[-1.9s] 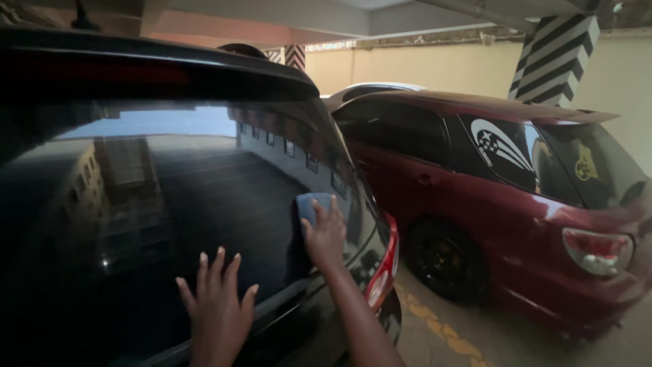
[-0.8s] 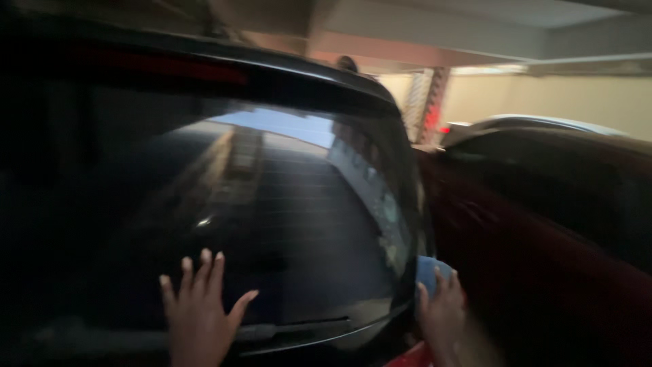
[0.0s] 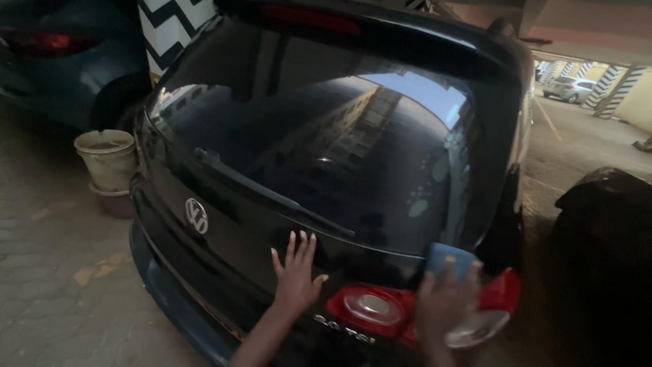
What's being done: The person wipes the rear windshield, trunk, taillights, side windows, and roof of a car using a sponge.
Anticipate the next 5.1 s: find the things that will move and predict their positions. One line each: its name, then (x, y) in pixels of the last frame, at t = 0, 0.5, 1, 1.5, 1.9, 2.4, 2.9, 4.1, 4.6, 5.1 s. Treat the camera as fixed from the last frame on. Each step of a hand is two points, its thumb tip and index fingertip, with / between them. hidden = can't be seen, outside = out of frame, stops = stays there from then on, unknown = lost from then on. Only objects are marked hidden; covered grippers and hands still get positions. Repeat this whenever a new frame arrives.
blue sponge: (450, 267) (426, 281) (419, 288) (412, 330) (457, 299) (474, 291) (522, 299) (469, 299) (511, 296) (549, 282)
left hand: (324, 278)/(311, 237) (327, 286)/(317, 239) (349, 282)/(314, 238) (352, 282)/(307, 239) (356, 285)/(313, 241) (427, 328)/(403, 260) (428, 329)/(402, 258) (434, 333)/(406, 263) (485, 315)/(452, 250) (547, 250)/(520, 220)
right hand: (429, 277)/(453, 257) (416, 300)/(420, 273) (408, 308)/(415, 285) (413, 361)/(399, 346) (454, 313)/(457, 293) (469, 312)/(469, 289) (520, 302)/(529, 296) (468, 322)/(463, 298) (510, 320)/(507, 293) (545, 303)/(547, 275)

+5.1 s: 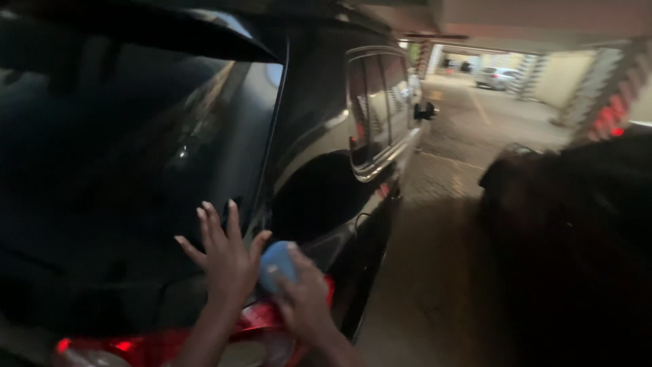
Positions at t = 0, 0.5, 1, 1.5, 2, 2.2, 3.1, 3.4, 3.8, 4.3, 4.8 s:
blue sponge: (284, 269) (271, 197) (294, 75) (312, 90) (295, 36) (282, 23) (294, 18) (296, 26) (355, 42) (312, 94) (342, 65)
left hand: (268, 234)/(230, 204) (255, 217)/(205, 207) (261, 215)/(212, 206) (265, 218)/(218, 203) (299, 111)/(272, 85) (289, 81)/(268, 55) (282, 58)/(258, 27) (282, 66)/(255, 31) (285, 61)/(256, 33) (275, 50)/(254, 26) (258, 145)/(229, 128)
right hand: (281, 295)/(277, 263) (273, 220)/(259, 201) (293, 91)/(286, 61) (310, 111)/(304, 85) (285, 45)/(280, 22) (270, 26)/(262, 6) (286, 17)/(279, 7) (290, 36)/(287, 12) (347, 46)/(352, 30) (306, 111)/(303, 92) (331, 75)/(336, 56)

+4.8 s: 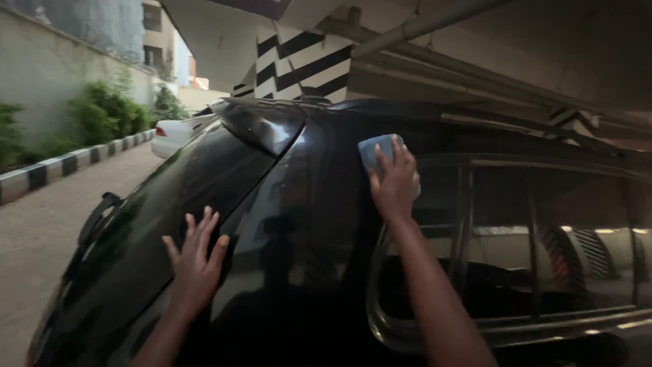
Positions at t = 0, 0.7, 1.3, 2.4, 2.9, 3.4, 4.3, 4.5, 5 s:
blue sponge: (387, 163) (267, 359) (233, 229) (280, 354) (435, 350) (439, 341) (445, 188) (424, 264) (449, 192)
left hand: (225, 241)/(216, 218) (190, 270)/(187, 247) (162, 278)/(166, 249) (256, 338)/(233, 305) outside/(256, 340) (313, 349)/(293, 323) (386, 304)/(361, 281) (383, 305)/(361, 282) (381, 306)/(363, 284)
right hand: (372, 174)/(376, 152) outside (216, 250)/(204, 235) outside/(262, 350) (423, 361)/(435, 333) (429, 351)/(431, 322) (434, 206)/(428, 182) (416, 279)/(409, 259) (442, 207)/(431, 186)

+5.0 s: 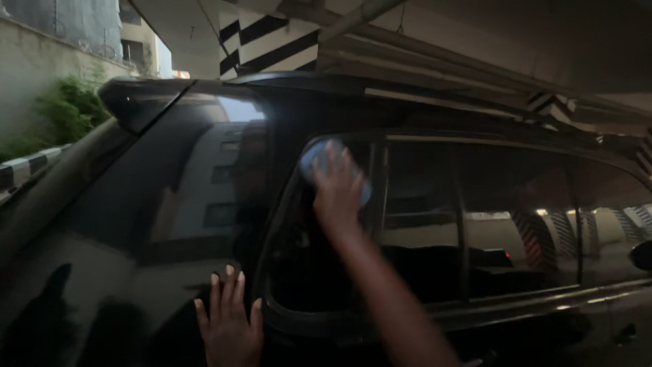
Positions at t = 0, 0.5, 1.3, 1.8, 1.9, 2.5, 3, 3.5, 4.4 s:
blue sponge: (334, 171) (345, 175) (335, 305) (322, 195) (332, 166) (359, 283) (345, 192) (335, 125) (354, 93)
left hand: (258, 300)/(240, 278) (256, 301)/(234, 277) (253, 302)/(237, 275) (253, 301)/(238, 274) (252, 299)/(238, 273) (258, 296)/(243, 274) (263, 272)/(239, 250) (252, 252)/(228, 229) (231, 247)/(216, 226)
right hand: (328, 188)/(315, 166) (339, 191)/(329, 169) (316, 329)/(311, 312) (309, 208)/(301, 189) (323, 180)/(313, 158) (349, 299)/(344, 273) (343, 211)/(333, 189) (320, 133)/(319, 109) (336, 86)/(337, 81)

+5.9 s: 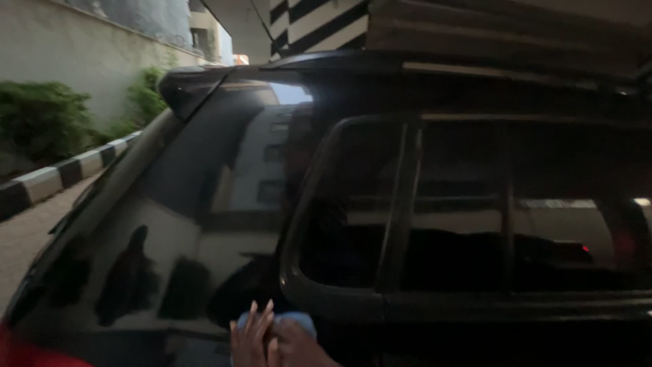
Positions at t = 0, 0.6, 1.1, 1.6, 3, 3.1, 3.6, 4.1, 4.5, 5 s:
blue sponge: (281, 328) (313, 309) (380, 342) (316, 284) outside outside outside outside outside outside
left hand: (276, 337)/(268, 316) (320, 329)/(325, 306) (390, 356)/(392, 336) (268, 330)/(271, 317) (159, 363)/(153, 339) outside/(165, 353) outside outside outside outside
right hand: (272, 347)/(267, 333) (301, 334)/(305, 308) (365, 356)/(377, 330) (308, 302)/(301, 272) outside outside outside outside outside outside

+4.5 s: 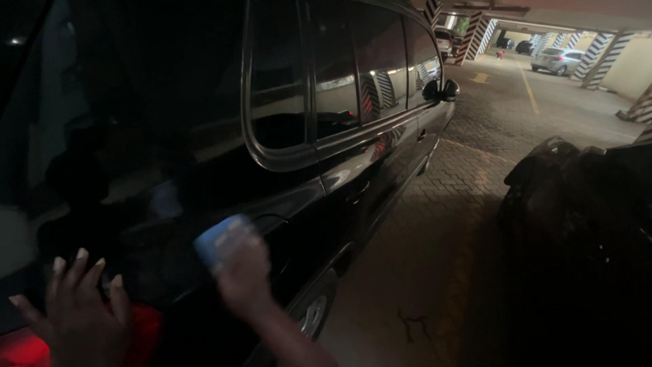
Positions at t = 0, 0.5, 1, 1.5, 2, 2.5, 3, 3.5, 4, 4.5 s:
blue sponge: (228, 245) (237, 287) (271, 208) (237, 289) (235, 179) (245, 306) (182, 290) (84, 352) outside outside
left hand: (114, 280)/(93, 272) (118, 275)/(94, 271) (121, 272)/(98, 263) (124, 271)/(100, 260) (126, 268)/(105, 254) (118, 277)/(92, 261) (115, 283)/(87, 270) outside outside outside
right hand: (221, 268)/(227, 239) (233, 272)/(254, 249) (258, 219)/(267, 196) (222, 289)/(244, 265) (229, 191)/(235, 165) (235, 316)/(258, 293) (161, 321)/(176, 290) outside/(72, 364) outside outside

